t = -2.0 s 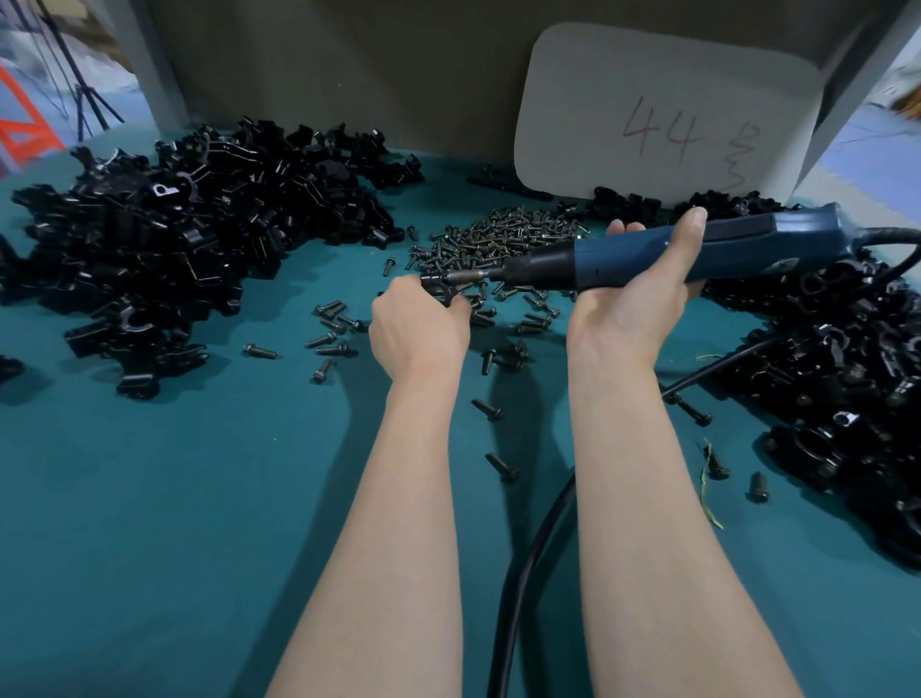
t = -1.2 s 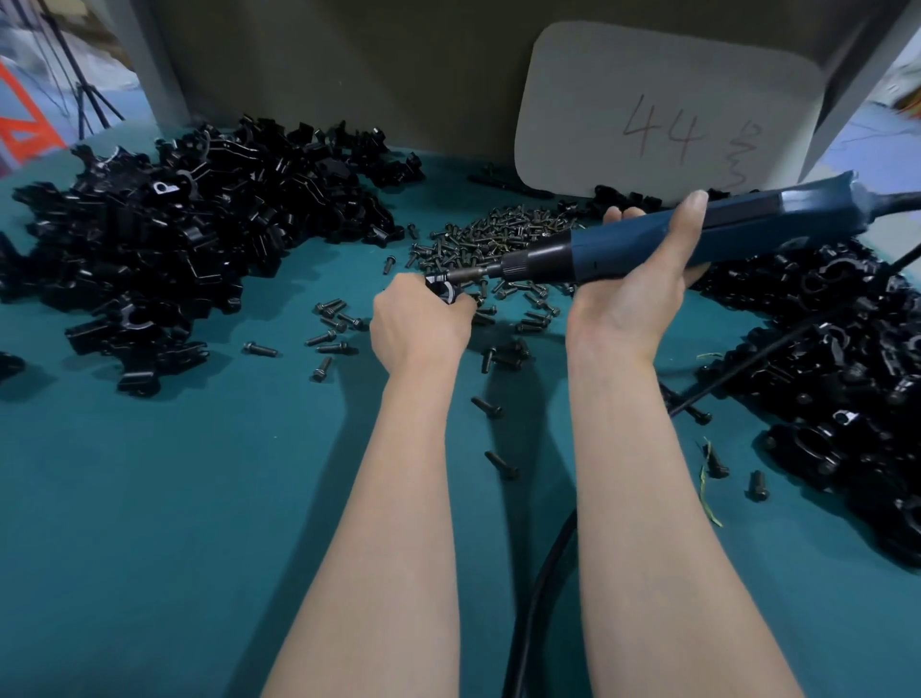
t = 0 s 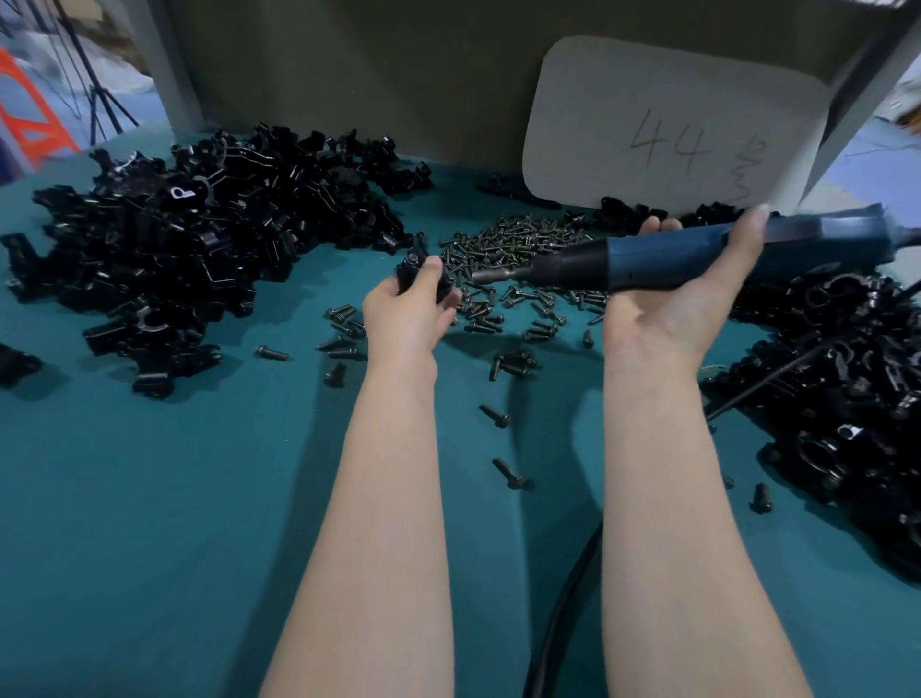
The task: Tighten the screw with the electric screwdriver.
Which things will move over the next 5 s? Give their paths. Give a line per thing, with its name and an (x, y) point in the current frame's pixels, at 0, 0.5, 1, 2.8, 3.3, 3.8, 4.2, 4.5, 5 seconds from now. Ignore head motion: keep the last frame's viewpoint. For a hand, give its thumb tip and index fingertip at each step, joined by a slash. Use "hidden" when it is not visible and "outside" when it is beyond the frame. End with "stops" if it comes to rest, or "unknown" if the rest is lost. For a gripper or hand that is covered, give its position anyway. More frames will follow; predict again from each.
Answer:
blue electric screwdriver: (682, 256) (664, 249) (650, 238) (674, 190) (670, 209) (667, 222) (655, 240) (651, 239) (660, 229)
black plastic clamp assembly: (422, 271) (424, 271) (416, 276) (446, 301) (443, 300) (418, 270) (423, 272) (428, 276) (433, 279)
left hand: (435, 260)/(430, 275) (447, 264)/(443, 266) (438, 264)/(434, 270) (466, 298)/(458, 315) (469, 290)/(450, 322) (440, 258)/(402, 243) (440, 268)/(426, 272) (447, 273)/(429, 279) (455, 277)/(447, 290)
right hand: (740, 206)/(705, 210) (710, 204)/(699, 216) (672, 200)/(689, 207) (650, 131)/(623, 142) unknown

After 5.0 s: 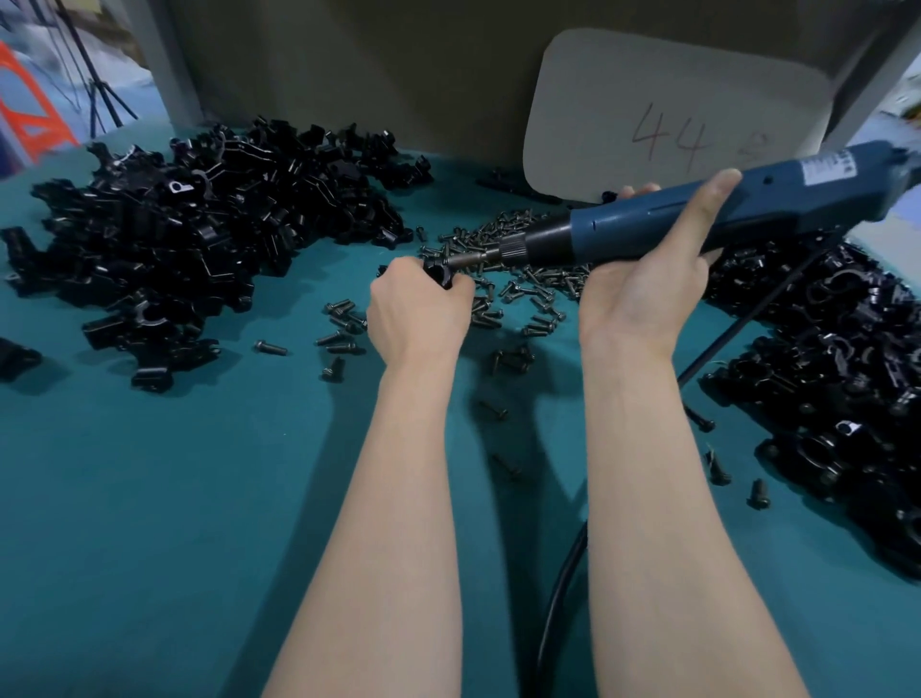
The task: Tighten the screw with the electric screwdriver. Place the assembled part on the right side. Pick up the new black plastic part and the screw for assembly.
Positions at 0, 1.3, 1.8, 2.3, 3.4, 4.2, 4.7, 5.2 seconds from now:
blue electric screwdriver: (659, 223) (568, 334) (616, 286) stops
black plastic clamp assembly: (432, 273) (509, 260) (808, 380) (855, 419) hidden hidden hidden hidden
black plastic bracket: hidden hidden hidden hidden (367, 230) (600, 234) (639, 247) (623, 236)
left hand: (454, 272)/(445, 285) (523, 247)/(533, 227) (786, 360)/(833, 355) (820, 388)/(823, 395) (337, 232)/(343, 227) (595, 208)/(590, 220) (627, 238)/(641, 235) (631, 224)/(615, 228)
right hand: (707, 181)/(691, 191) (578, 277)/(610, 273) (856, 369)/(834, 389) (881, 435)/(887, 426) (375, 244)/(376, 222) (675, 252)/(684, 213) (660, 253)/(676, 256) (686, 257)/(699, 264)

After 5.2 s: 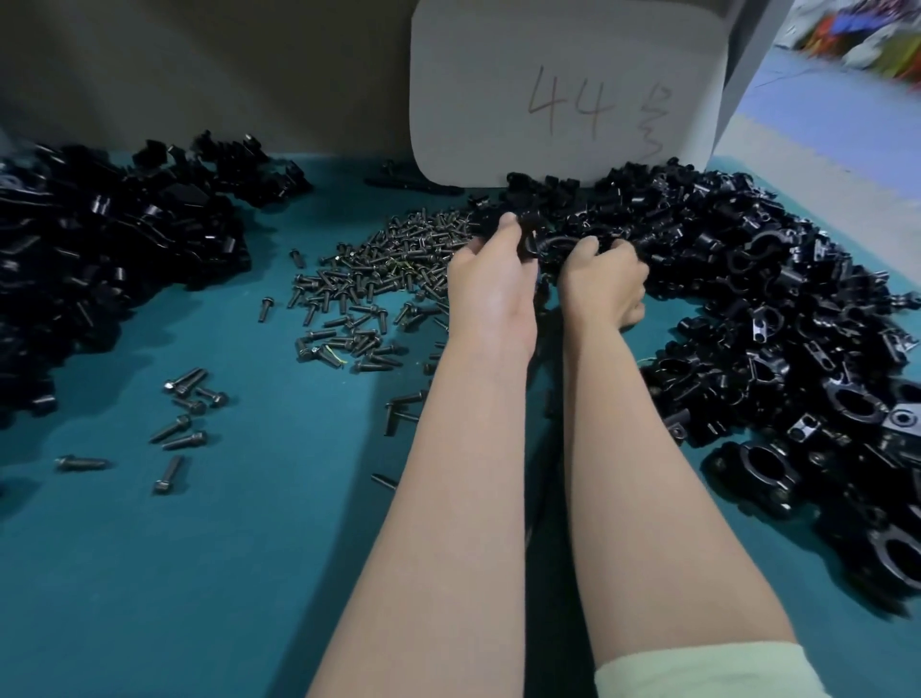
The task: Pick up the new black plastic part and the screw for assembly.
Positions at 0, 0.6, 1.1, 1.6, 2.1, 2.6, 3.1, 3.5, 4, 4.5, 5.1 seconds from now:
black plastic bracket: (520, 235) (494, 229) (470, 232) (468, 231) (464, 245) (383, 247) (321, 309) (317, 301) (342, 288) (374, 281) (386, 286)
black plastic clamp half: hidden hidden hidden hidden hidden (441, 229) (359, 295) (358, 263) (388, 277) (391, 263) (416, 275)
left hand: (523, 222)/(511, 225) (500, 223)/(510, 229) (487, 214)/(492, 222) (473, 198)/(484, 216) (473, 229)/(491, 232) (406, 229)/(400, 231) (345, 293)/(324, 279) (332, 276)/(336, 271) (353, 273)/(350, 258) (405, 272)/(404, 251) (405, 276)/(402, 274)
right hand: (597, 244)/(615, 246) (596, 240)/(606, 257) (587, 239)/(613, 252) (592, 247)/(608, 258) (594, 241)/(610, 272) (459, 214)/(456, 212) (371, 282)/(351, 276) (361, 266)/(355, 232) (394, 245)/(379, 263) (412, 246)/(399, 245) (434, 237)/(412, 249)

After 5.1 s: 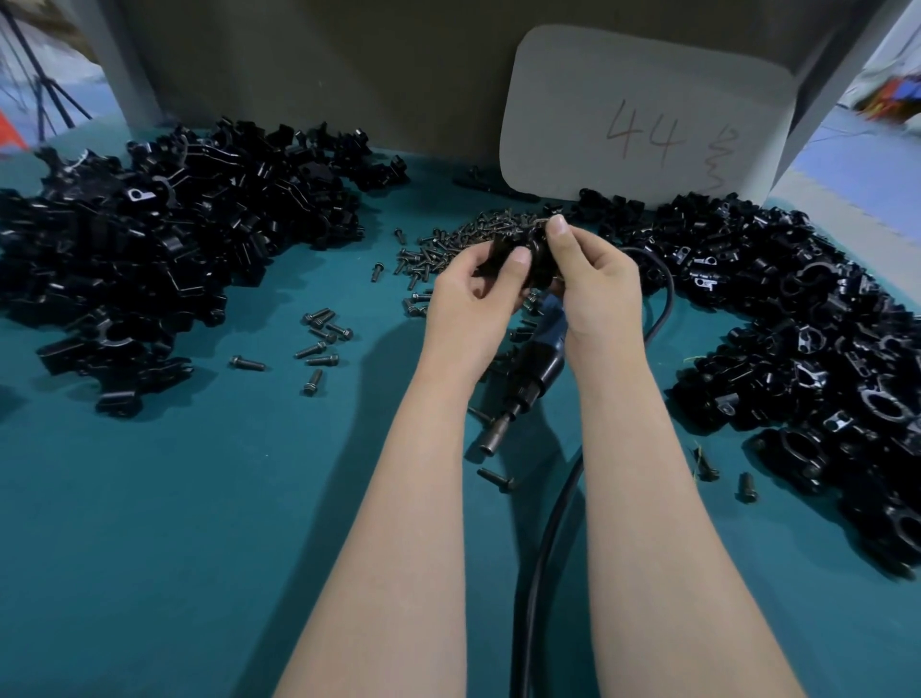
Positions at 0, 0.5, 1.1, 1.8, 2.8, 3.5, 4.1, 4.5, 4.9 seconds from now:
black plastic bracket: (507, 256) (509, 260) (482, 270) (491, 276) (467, 276) (466, 287) (470, 295) stops
black plastic clamp half: (532, 250) (525, 247) (497, 260) (503, 268) (479, 265) (476, 278) (482, 283) stops
left hand: (527, 248)/(525, 246) (539, 263)/(520, 241) (518, 270)/(503, 262) (514, 281)/(515, 284) (489, 275)/(490, 277) (489, 289)/(478, 287) (492, 284)/(480, 294) (495, 282)/(480, 296) (493, 283)/(485, 310)
right hand: (550, 222)/(529, 231) (537, 226)/(518, 236) (509, 240)/(495, 247) (509, 251)/(497, 261) (523, 260)/(511, 252) (525, 345)/(519, 341) (508, 260)/(501, 254) (494, 264)/(491, 262) (481, 260)/(485, 271)

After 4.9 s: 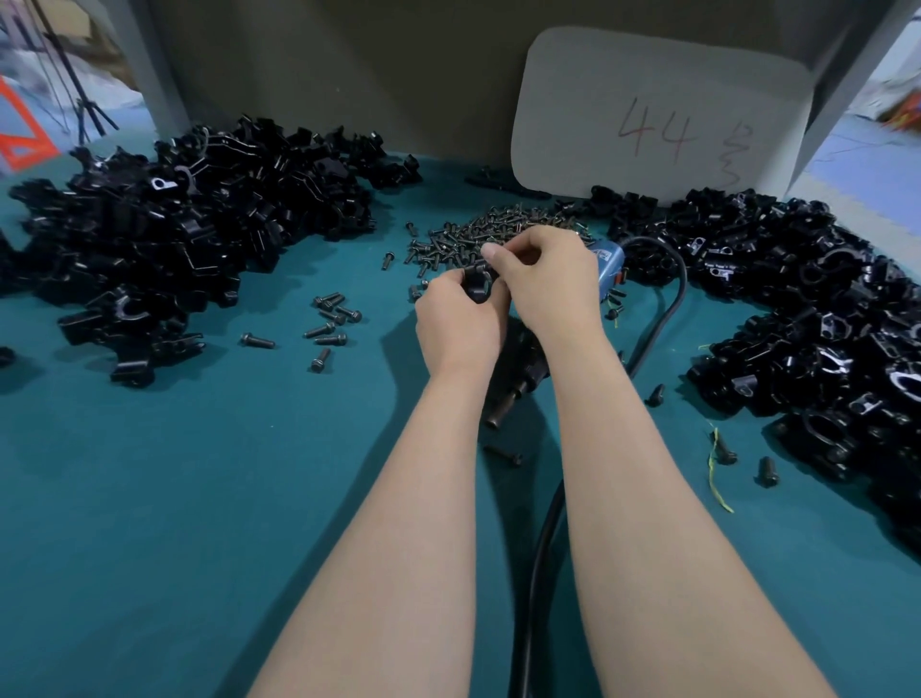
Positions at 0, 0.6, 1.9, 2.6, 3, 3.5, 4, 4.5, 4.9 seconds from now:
black plastic bracket: (478, 281) (477, 277) (444, 256) stops
black plastic clamp half: (485, 271) (484, 268) (461, 264) (450, 259) (451, 255) (449, 258) (456, 252) (454, 237) (452, 241)
small metal screw: (486, 260) (491, 259) (445, 231) hidden hidden hidden hidden hidden hidden
left hand: (501, 264)/(493, 293) (499, 262)/(485, 272) (461, 248)/(461, 260) (443, 241)/(447, 248) (445, 240)/(444, 250) (441, 240)/(453, 253) (458, 242)/(447, 244) (473, 241)/(455, 243) (466, 239)/(451, 237)
right hand: (488, 240)/(493, 252) (500, 248)/(491, 243) (527, 327)/(527, 315) (529, 304)/(513, 288) (488, 310)/(488, 286) (488, 295)/(482, 279) (491, 251)/(479, 251) (486, 243)/(481, 243) (478, 239)/(485, 264)

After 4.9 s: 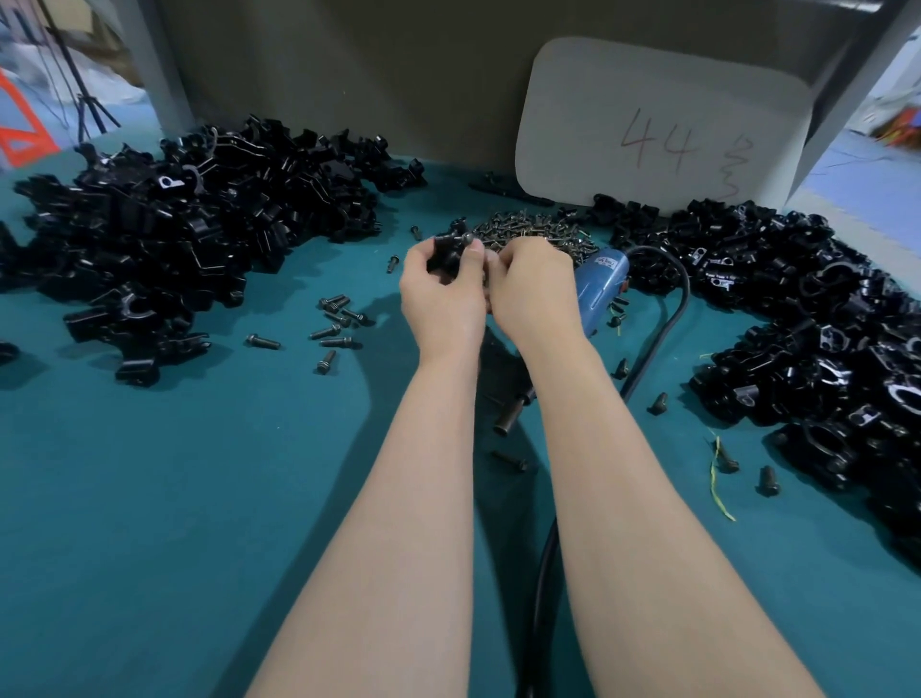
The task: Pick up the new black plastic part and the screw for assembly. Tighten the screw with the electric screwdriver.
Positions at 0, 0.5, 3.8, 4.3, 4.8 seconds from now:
blue electric screwdriver: (567, 327) (567, 327) hidden hidden (655, 215)
black plastic bracket: (449, 255) (453, 257) (432, 284) stops
black plastic clamp half: (459, 246) (463, 251) (441, 285) stops
left hand: (474, 244)/(458, 242) (481, 247)/(459, 246) (453, 276)/(437, 288) stops
right hand: (485, 245)/(492, 270) (499, 270)/(493, 275) unknown

